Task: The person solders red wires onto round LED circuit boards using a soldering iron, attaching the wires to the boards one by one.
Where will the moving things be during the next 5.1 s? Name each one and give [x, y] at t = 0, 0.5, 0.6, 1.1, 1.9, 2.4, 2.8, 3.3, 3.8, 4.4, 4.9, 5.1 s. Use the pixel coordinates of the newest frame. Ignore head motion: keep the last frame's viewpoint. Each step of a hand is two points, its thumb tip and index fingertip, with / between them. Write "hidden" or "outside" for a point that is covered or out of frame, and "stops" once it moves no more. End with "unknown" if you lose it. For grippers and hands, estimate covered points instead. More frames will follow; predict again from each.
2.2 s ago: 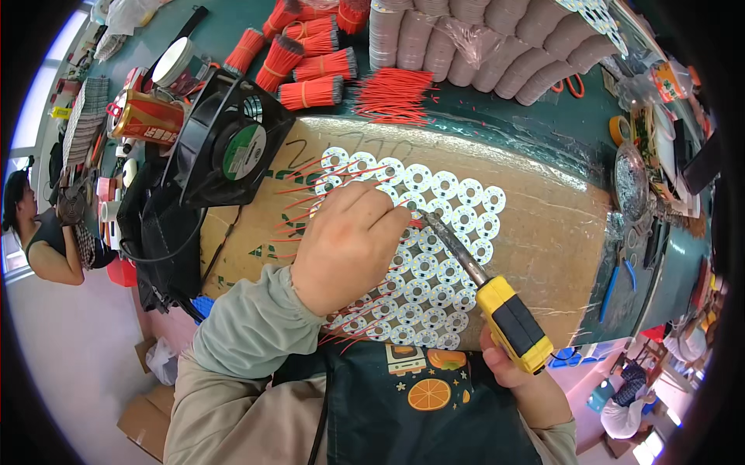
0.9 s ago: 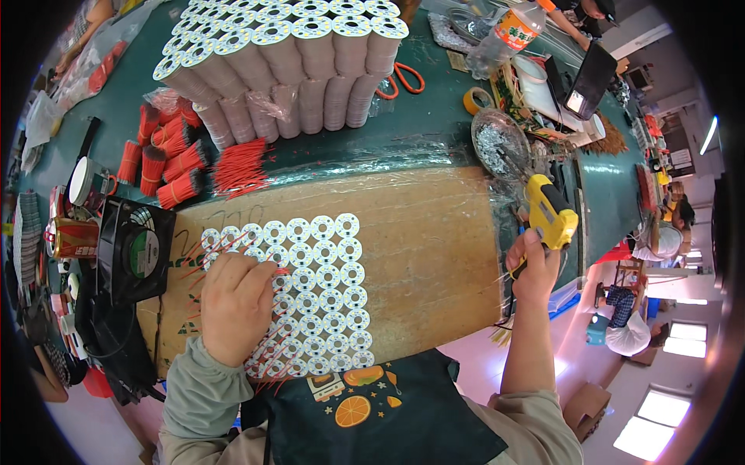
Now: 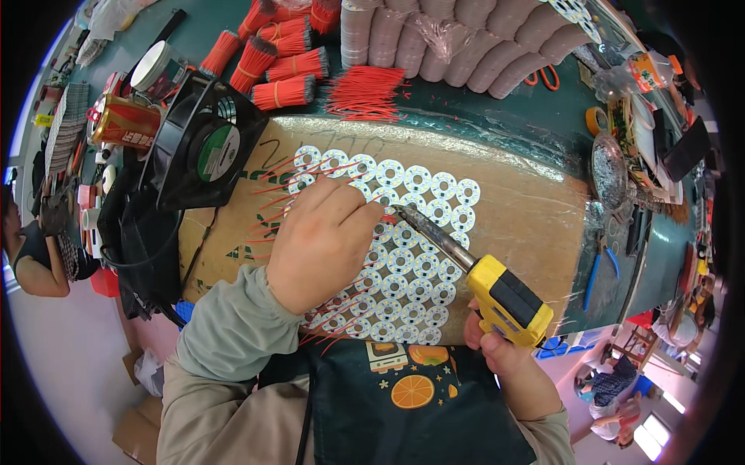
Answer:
yellow soldering gun: [491, 282] [492, 278] [492, 278] [500, 278] [504, 271] [488, 246] [487, 244] [484, 241] [482, 242] [498, 246] [520, 248] [508, 253]
small bunch of red wires: [388, 215] [389, 216] [389, 216] [390, 217] [385, 183] [384, 183] [385, 181] [384, 184] [386, 184] [385, 182] [391, 180] [389, 176]
right hand: [474, 345]/[469, 299] [473, 340]/[469, 306] [473, 340]/[470, 308] [481, 342]/[473, 288] [486, 335]/[478, 283] [467, 315]/[471, 273] [468, 311]/[470, 264] [468, 307]/[469, 268] [465, 306]/[466, 273] [478, 316]/[475, 261] [504, 325]/[486, 296] [491, 337]/[480, 264]

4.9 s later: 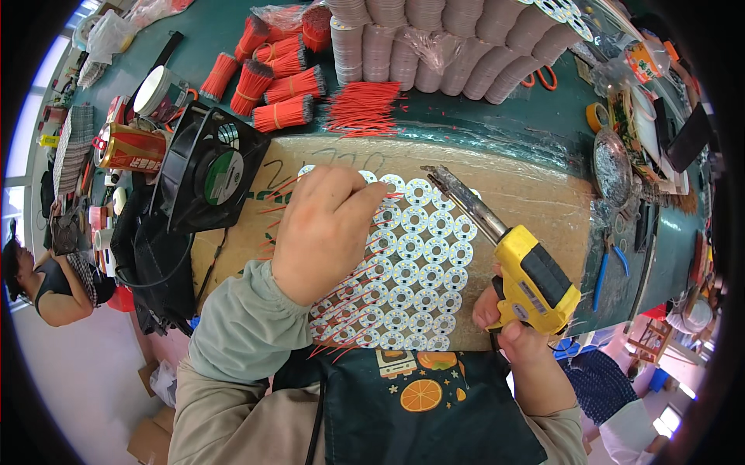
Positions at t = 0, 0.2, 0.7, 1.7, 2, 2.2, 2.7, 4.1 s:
yellow soldering gun: [523, 255] [512, 260] [491, 268] [507, 262] [521, 263] [520, 262] [509, 260] [506, 263]
small bunch of red wires: [392, 194] [390, 190] [385, 187] [384, 187] [383, 209] [399, 203] [414, 191] [414, 192]
left hand: [367, 205]/[380, 189] [369, 210]/[386, 195] [372, 212]/[384, 200] [372, 211]/[383, 200] [363, 217]/[374, 203] [376, 208]/[388, 195] [390, 202]/[405, 190] [392, 204]/[402, 194]
right hand: [508, 331]/[492, 303] [496, 344]/[485, 271] [472, 329]/[474, 295] [486, 330]/[484, 273] [499, 331]/[497, 273] [499, 328]/[497, 271] [490, 324]/[491, 275] [487, 324]/[488, 278]

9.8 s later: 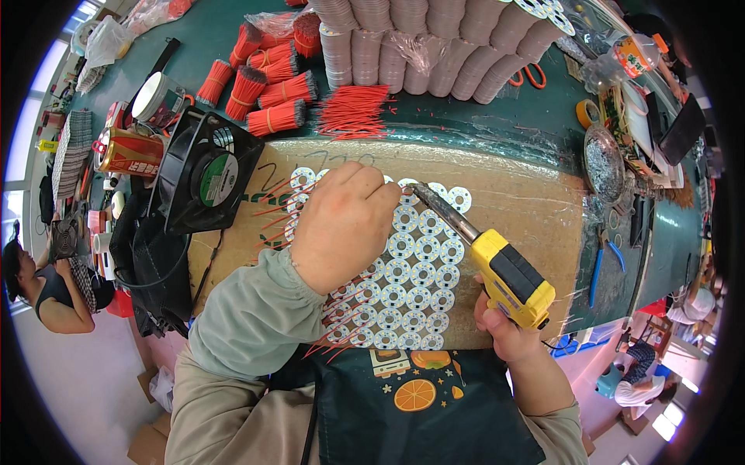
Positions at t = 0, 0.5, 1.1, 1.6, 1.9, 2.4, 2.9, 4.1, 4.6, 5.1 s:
yellow soldering gun: [495, 256] [518, 257] [516, 270] [551, 244] [554, 234] [559, 231] [567, 230] [572, 237] [632, 279] [633, 303]
right hand: [480, 315]/[482, 271] [496, 323]/[494, 268] [501, 342]/[490, 283] [561, 288]/[518, 263] [566, 267]/[532, 259] [576, 263]/[544, 259] [586, 260]/[554, 247] [589, 266]/[557, 257] [629, 307]/[615, 283] [629, 325]/[618, 303]

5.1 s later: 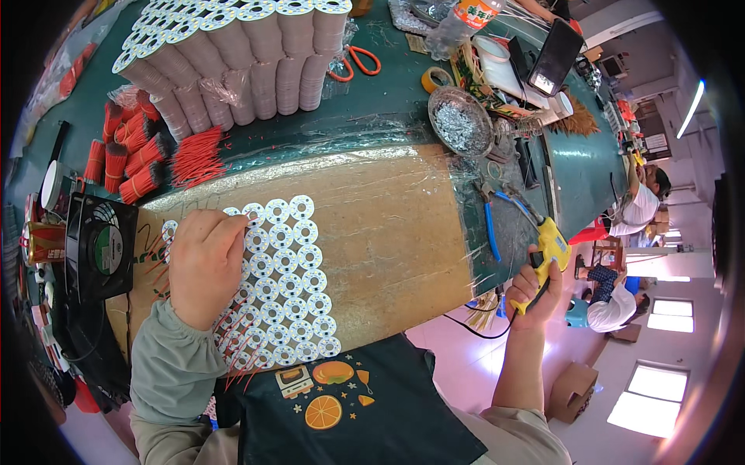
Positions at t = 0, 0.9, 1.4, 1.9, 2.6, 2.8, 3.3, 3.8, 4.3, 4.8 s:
yellow soldering gun: [549, 239] [484, 216] [533, 191] [383, 252] [379, 256] [379, 257] [379, 258] [386, 254] [381, 249] [380, 243]
small bunch of red wires: [250, 221] [259, 214] [250, 219] [255, 216] [259, 218] [259, 219] [259, 217] [255, 215] [235, 224] [235, 224]
left hand: [236, 231]/[240, 221] [245, 231]/[249, 221] [239, 233]/[244, 221] [243, 235]/[247, 221] [249, 243]/[251, 228] [249, 243]/[251, 229] [249, 243]/[251, 228] [247, 244]/[250, 229] [202, 208]/[201, 197] [191, 165]/[188, 160]
right hand: [554, 261]/[532, 246] [508, 265]/[457, 237] [503, 226]/[502, 199] [384, 328]/[371, 276] [374, 323]/[369, 280] [372, 323]/[369, 281] [370, 324]/[368, 279] [379, 325]/[370, 271] [375, 319]/[366, 264] [377, 313]/[364, 258]

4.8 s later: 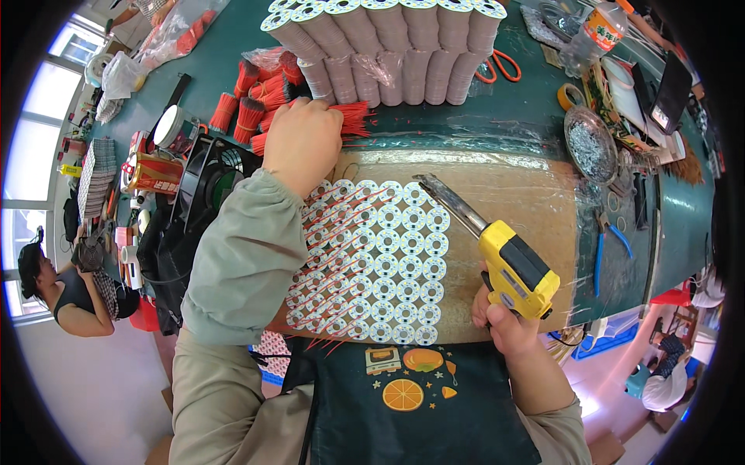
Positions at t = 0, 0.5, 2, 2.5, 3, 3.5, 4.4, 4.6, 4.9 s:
yellow soldering gun: [503, 248] [501, 244] [498, 240] [501, 239] [497, 235] [497, 234] [499, 235] [499, 241] [496, 265]
small bunch of red wires: [343, 116] [346, 133] [336, 130] [341, 138] hidden hidden [370, 171] [385, 199] [384, 219]
left hand: [331, 134]/[328, 129] [330, 139]/[327, 135] [320, 141]/[316, 139] [305, 139]/[307, 134] [307, 158]/[304, 152] [299, 155]/[302, 148] [333, 178]/[343, 168] [357, 209]/[371, 195] [360, 222]/[374, 206]
right hand: [484, 313]/[483, 259] [485, 309]/[485, 256] [483, 304]/[483, 255] [485, 304]/[489, 254] [483, 304]/[491, 249] [483, 302]/[490, 248] [484, 303]/[490, 250] [482, 309]/[483, 255] [478, 333]/[477, 296]

